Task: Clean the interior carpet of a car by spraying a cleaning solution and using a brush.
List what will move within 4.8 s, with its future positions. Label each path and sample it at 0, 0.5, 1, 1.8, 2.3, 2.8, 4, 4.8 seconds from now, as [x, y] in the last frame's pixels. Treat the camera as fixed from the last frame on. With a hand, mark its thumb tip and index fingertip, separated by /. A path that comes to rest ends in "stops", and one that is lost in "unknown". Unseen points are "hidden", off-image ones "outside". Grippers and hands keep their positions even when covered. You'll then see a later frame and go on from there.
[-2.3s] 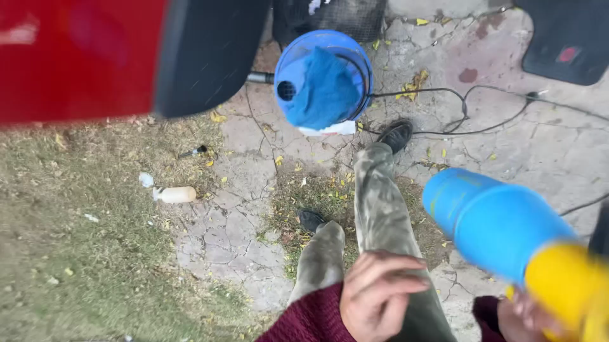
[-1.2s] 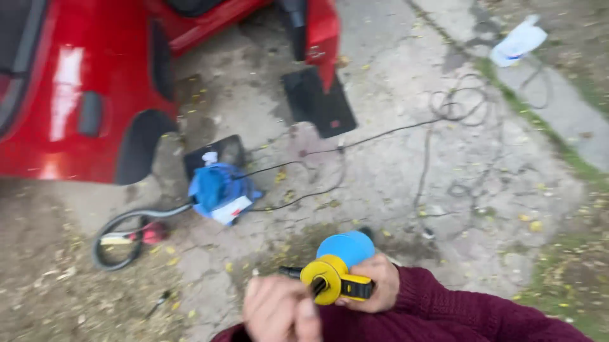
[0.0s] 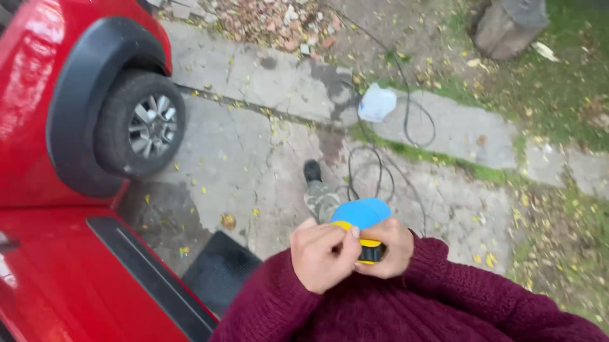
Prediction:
blue and yellow pump sprayer: [358, 224] outside outside outside outside outside outside outside
left hand: [339, 234]/[336, 246] outside outside outside outside outside outside outside
right hand: [355, 264]/[358, 247] [291, 18]/[298, 9] outside outside outside outside outside outside

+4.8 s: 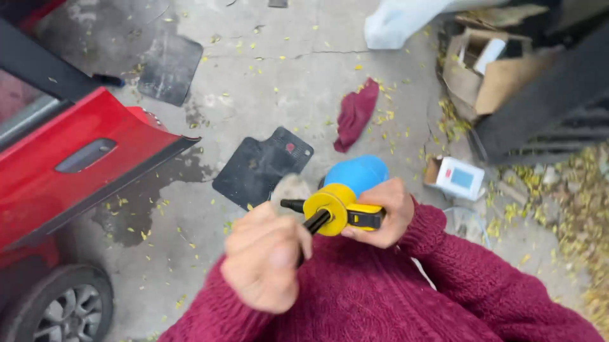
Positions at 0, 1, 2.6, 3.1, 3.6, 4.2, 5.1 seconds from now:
blue and yellow pump sprayer: [343, 197] outside hidden outside outside outside outside
blue scrub brush with black bristles: [108, 81] [108, 81] outside outside outside outside outside
left hand: [292, 229]/[291, 258] outside outside/[235, 8] outside outside outside outside
right hand: [345, 230]/[357, 212] outside unknown

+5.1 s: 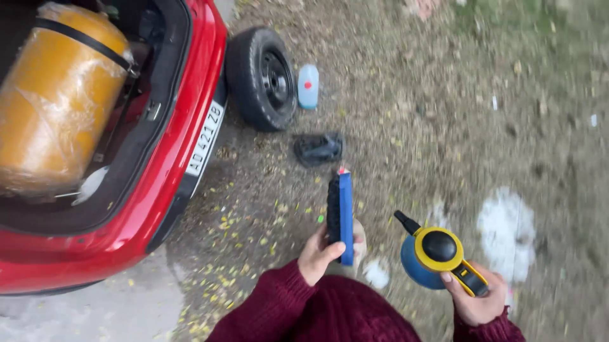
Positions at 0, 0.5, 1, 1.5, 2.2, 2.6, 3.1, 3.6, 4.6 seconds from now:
blue and yellow pump sprayer: [434, 256] [481, 53] outside outside outside outside outside outside outside
blue scrub brush with black bristles: [341, 218] [391, 30] outside outside outside outside outside outside outside
left hand: [344, 242]/[349, 222] [406, 33]/[394, 33] outside outside/[296, 2] outside outside outside outside outside
right hand: [444, 270]/[451, 267] [496, 56]/[500, 56] outside outside outside outside outside outside outside

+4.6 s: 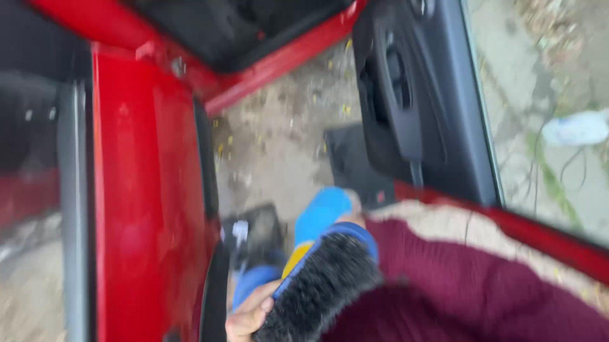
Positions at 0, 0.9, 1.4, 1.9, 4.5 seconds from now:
blue and yellow pump sprayer: [314, 233] [326, 31] outside outside [183, 27]
blue scrub brush with black bristles: [319, 285] [279, 34] [268, 19] stops
left hand: [261, 300]/[284, 280] [271, 27]/[259, 29] outside outside outside
right hand: [317, 252]/[312, 212] [323, 25]/[326, 25] [304, 21]/[301, 3] outside unknown

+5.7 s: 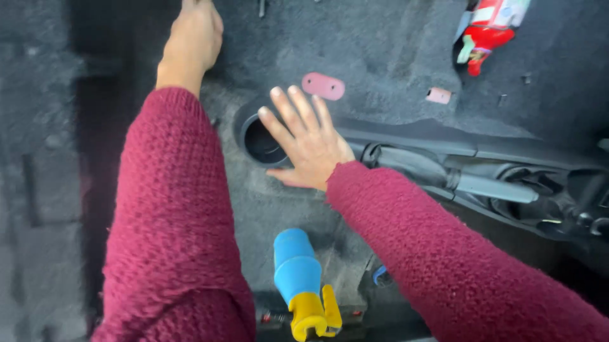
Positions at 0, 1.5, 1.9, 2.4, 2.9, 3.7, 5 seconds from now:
blue and yellow pump sprayer: [302, 283] [299, 285] [298, 282] [305, 253] [297, 271] [277, 285] [203, 228]
left hand: [212, 33]/[211, 27] [324, 311]/[322, 307] [304, 277]/[307, 273] [310, 279]/[309, 268] [303, 281]/[301, 287] [299, 286]/[295, 292] [190, 246]/[153, 214]
right hand: [270, 176]/[262, 110] [263, 160]/[255, 95] [266, 157]/[257, 91] [276, 150]/[263, 91] unknown

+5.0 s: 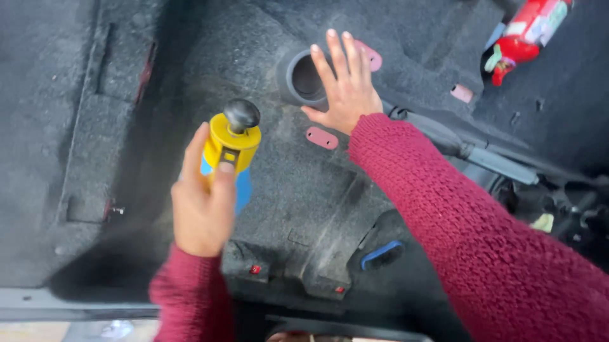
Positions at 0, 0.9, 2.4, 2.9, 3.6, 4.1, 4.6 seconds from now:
blue and yellow pump sprayer: [229, 161] [206, 102] [203, 207] [220, 196] [221, 290] [244, 303] [265, 317]
left hand: [220, 167]/[193, 132] [175, 84]/[180, 44] [239, 224]/[216, 207] [231, 225]/[218, 208] [246, 307]/[230, 296] [262, 303]/[253, 298] [290, 289]/[295, 289]

